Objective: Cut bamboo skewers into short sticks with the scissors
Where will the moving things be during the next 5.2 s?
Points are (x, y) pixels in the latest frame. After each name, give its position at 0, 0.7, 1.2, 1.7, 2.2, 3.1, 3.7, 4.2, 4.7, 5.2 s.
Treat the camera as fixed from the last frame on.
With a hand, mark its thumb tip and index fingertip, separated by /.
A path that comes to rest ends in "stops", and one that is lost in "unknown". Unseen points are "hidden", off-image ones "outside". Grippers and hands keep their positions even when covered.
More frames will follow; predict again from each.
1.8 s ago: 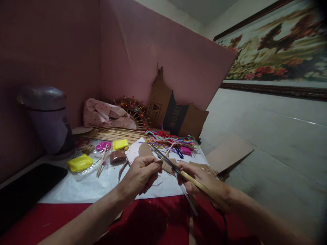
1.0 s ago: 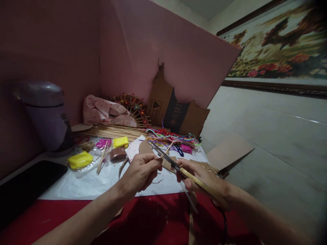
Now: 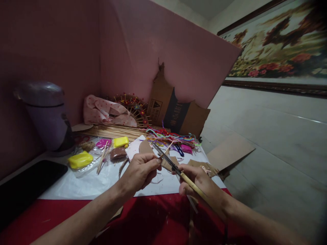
gold-handled scissors: (182, 175) (178, 174) (181, 177) (180, 175) (179, 174) (179, 176) (184, 169) (155, 188) (149, 184) (149, 184)
short bamboo stick: (161, 157) (156, 153) (159, 157) (158, 153) (157, 153) (158, 155) (153, 147) (158, 150) (159, 157) (159, 159)
left hand: (162, 158)/(160, 170) (158, 156)/(154, 169) (163, 158)/(155, 167) (160, 155)/(156, 167) (159, 155)/(155, 167) (159, 159)/(156, 169) (154, 149)/(152, 159) (158, 153)/(154, 164) (161, 158)/(158, 169) (161, 160)/(157, 173)
right hand: (174, 188)/(178, 182) (169, 187)/(173, 179) (171, 190)/(177, 182) (171, 187)/(177, 181) (180, 185)/(174, 178) (170, 189)/(174, 182) (176, 172)/(176, 169) (162, 194)/(155, 181) (170, 157)/(165, 149) (172, 156)/(168, 157)

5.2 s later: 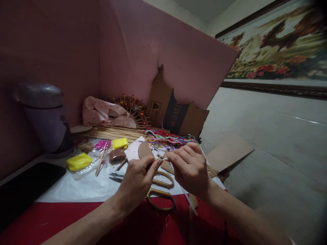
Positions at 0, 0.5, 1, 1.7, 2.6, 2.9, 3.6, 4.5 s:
short bamboo stick: (158, 160) (155, 157) (165, 166) (149, 152) (148, 162) (150, 157) (149, 157) (111, 137)
small bamboo offcut: hidden (161, 157) (171, 152) (163, 150) (162, 155) stops
left hand: (160, 161)/(156, 174) (158, 157)/(154, 170) (169, 166)/(163, 180) (156, 151)/(156, 161) (154, 154)/(153, 162) (155, 158)/(152, 167) (153, 161)/(151, 169) (113, 142)/(106, 147)
right hand: (171, 157)/(167, 158) (164, 160)/(162, 161) (173, 153)/(172, 158) (165, 151)/(165, 153) (164, 155)/(163, 159) (164, 154)/(163, 158) (164, 158)/(161, 161) (165, 156)/(165, 159)

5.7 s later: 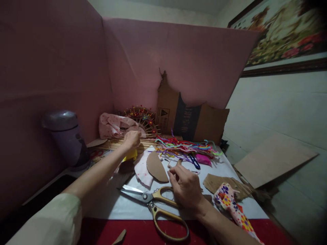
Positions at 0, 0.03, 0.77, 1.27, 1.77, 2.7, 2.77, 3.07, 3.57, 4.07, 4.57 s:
short bamboo stick: hidden hidden hidden (143, 124) (127, 141) (141, 159) (143, 159) (141, 162) (168, 184) (166, 188) (174, 182)
long bamboo skewer: hidden hidden hidden (150, 120) (133, 138) (169, 168) (186, 177) (209, 163) (182, 175) (176, 168) (192, 157)
cardboard semicircle: (156, 167) (156, 167) (156, 167) (166, 173) (181, 176) (161, 185) stops
left hand: (141, 139)/(140, 135) (141, 139)/(140, 134) (135, 136)/(137, 139) (155, 129)/(153, 133) (137, 135)/(137, 138) (153, 161)/(151, 164) (158, 164)/(157, 167) (148, 158)/(150, 164) (174, 193)/(182, 203) (172, 188)/(178, 200) (160, 168)/(176, 185)
right hand: (172, 173)/(171, 176) (171, 173)/(171, 176) (171, 174)/(170, 178) (176, 165)/(173, 162) (183, 161)/(178, 160) (176, 170)/(170, 162) (177, 171)/(168, 166) (198, 156)/(192, 154) (193, 155)/(189, 165) (168, 174)/(168, 178) (175, 171)/(178, 175)

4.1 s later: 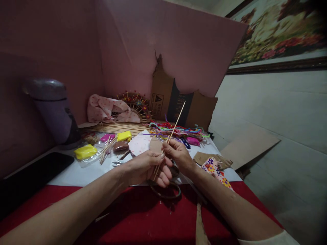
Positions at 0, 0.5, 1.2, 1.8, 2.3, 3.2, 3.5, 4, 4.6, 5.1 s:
short bamboo stick: (161, 157) (168, 150) (167, 153) (168, 150) (173, 143) stops
long bamboo skewer: (170, 140) (185, 128) (209, 124) (205, 116) (197, 119) (184, 128) (184, 129) (183, 130) (182, 131) (182, 129)
left hand: (166, 156)/(172, 165) (155, 141)/(169, 154) (151, 136)/(170, 145) (152, 137)/(170, 146) (154, 136)/(173, 147) (169, 157)/(173, 162) (172, 156)/(172, 162) stops
right hand: (163, 144)/(162, 150) (170, 140)/(172, 145) (168, 150)/(166, 153) (165, 150)/(165, 154) (169, 143)/(168, 152) (173, 136)/(174, 146) stops

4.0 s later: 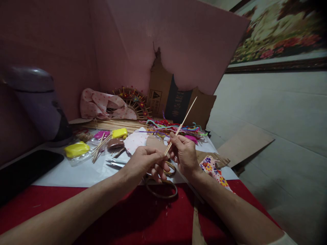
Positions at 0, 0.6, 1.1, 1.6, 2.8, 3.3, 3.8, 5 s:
left hand: (169, 155)/(169, 163) (168, 156)/(171, 159) (170, 155)/(171, 161) (165, 159)/(168, 165) (163, 156)/(162, 161) (165, 158)/(160, 162) (165, 158)/(158, 163) (162, 158)/(157, 163)

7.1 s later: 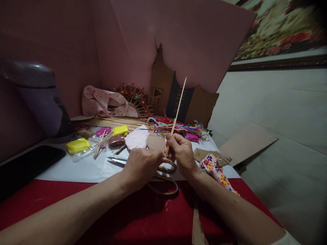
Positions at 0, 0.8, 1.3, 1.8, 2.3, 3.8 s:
short bamboo stick: (170, 137) (169, 137) (171, 137) (171, 137) (161, 145) (156, 149)
long bamboo skewer: (176, 118) (174, 114) (176, 113) (177, 113) (160, 119) (152, 117)
left hand: (165, 159)/(157, 161) (166, 157)/(158, 160) (168, 160)/(157, 161) (158, 152)/(162, 154) (160, 137)/(163, 140) (160, 136)/(161, 144)
right hand: (167, 134)/(169, 146) (165, 136)/(168, 149) (167, 135)/(169, 148) (167, 134)/(169, 147) (157, 143)/(161, 157) (151, 152)/(153, 164)

